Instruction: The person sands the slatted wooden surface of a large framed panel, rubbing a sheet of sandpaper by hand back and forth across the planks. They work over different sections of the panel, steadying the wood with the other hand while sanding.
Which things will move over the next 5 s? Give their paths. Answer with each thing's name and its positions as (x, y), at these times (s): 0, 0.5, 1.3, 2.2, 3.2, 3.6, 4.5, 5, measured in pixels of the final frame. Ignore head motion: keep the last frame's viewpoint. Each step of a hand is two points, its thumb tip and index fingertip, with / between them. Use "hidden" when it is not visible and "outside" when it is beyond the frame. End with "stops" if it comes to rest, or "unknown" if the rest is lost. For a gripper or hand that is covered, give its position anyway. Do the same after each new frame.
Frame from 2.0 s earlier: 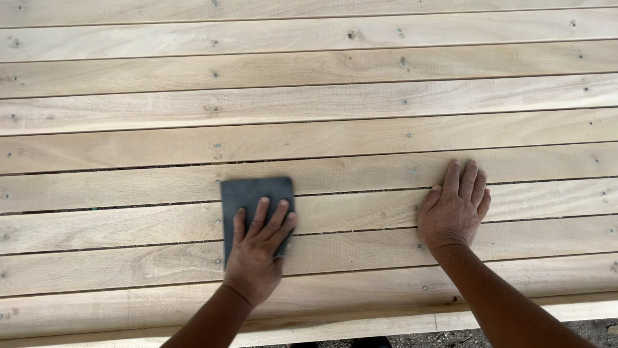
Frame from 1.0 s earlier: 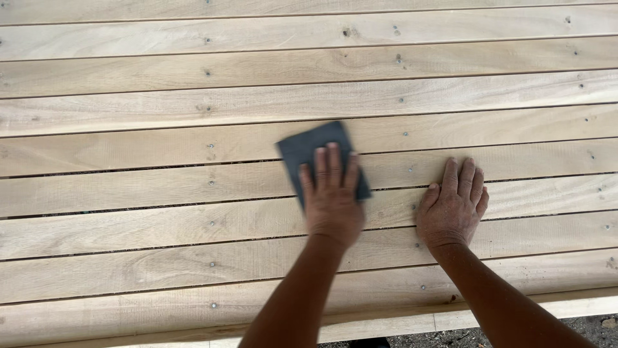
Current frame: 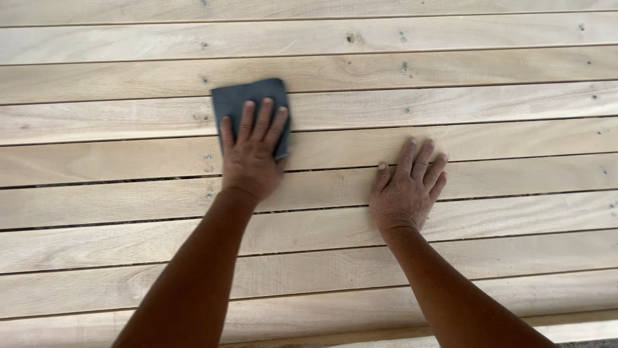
dark gray sandpaper sheet: (251, 120) (346, 99) (418, 111) (249, 139) (224, 196) (370, 214) (287, 219) (407, 237)
left hand: (287, 152)/(283, 107) (370, 137)/(376, 98) (438, 149)/(449, 114) (282, 177)/(278, 127) (273, 206)/(240, 170) (389, 252)/(402, 206) (319, 254)/(309, 205) (429, 270)/(436, 220)
right hand: (384, 164)/(416, 141) (384, 166)/(417, 142) (374, 179)/(412, 147) (387, 168)/(415, 143) (423, 185)/(432, 156) (449, 196)/(441, 166) (463, 203)/(461, 173) (464, 201)/(462, 172)

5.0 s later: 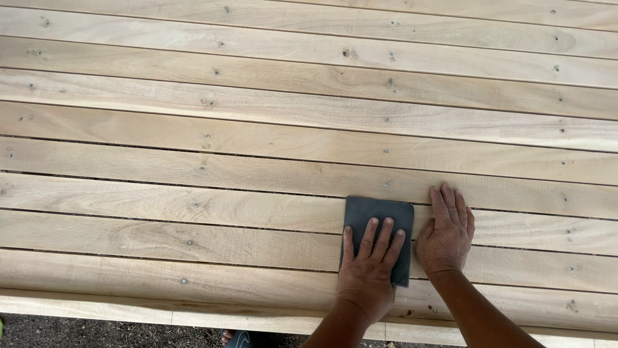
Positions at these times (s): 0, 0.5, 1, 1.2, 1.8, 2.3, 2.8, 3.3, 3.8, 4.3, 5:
dark gray sandpaper sheet: (377, 239) (178, 205) (239, 201) (91, 190) (80, 176) (221, 189) (93, 143) (134, 114) (243, 105) (208, 111) (81, 115)
left hand: (392, 272)/(403, 226) (222, 216)/(195, 183) (258, 241)/(258, 197) (144, 194)/(112, 165) (123, 201)/(104, 159) (230, 220)/(237, 177) (146, 155)/(106, 123) (177, 136)/(154, 95) (261, 139)/(256, 97) (235, 142)/(220, 100) (118, 143)/(92, 101)
right hand: (436, 215)/(436, 188) (438, 215)/(440, 188) (387, 216)/(408, 193) (368, 205)/(402, 187) (278, 182)/(312, 157) (276, 183)/(311, 158) (272, 183)/(309, 159) (272, 187)/(308, 163) (272, 190)/(308, 166) (280, 189)/(310, 165) (267, 168)/(307, 160)

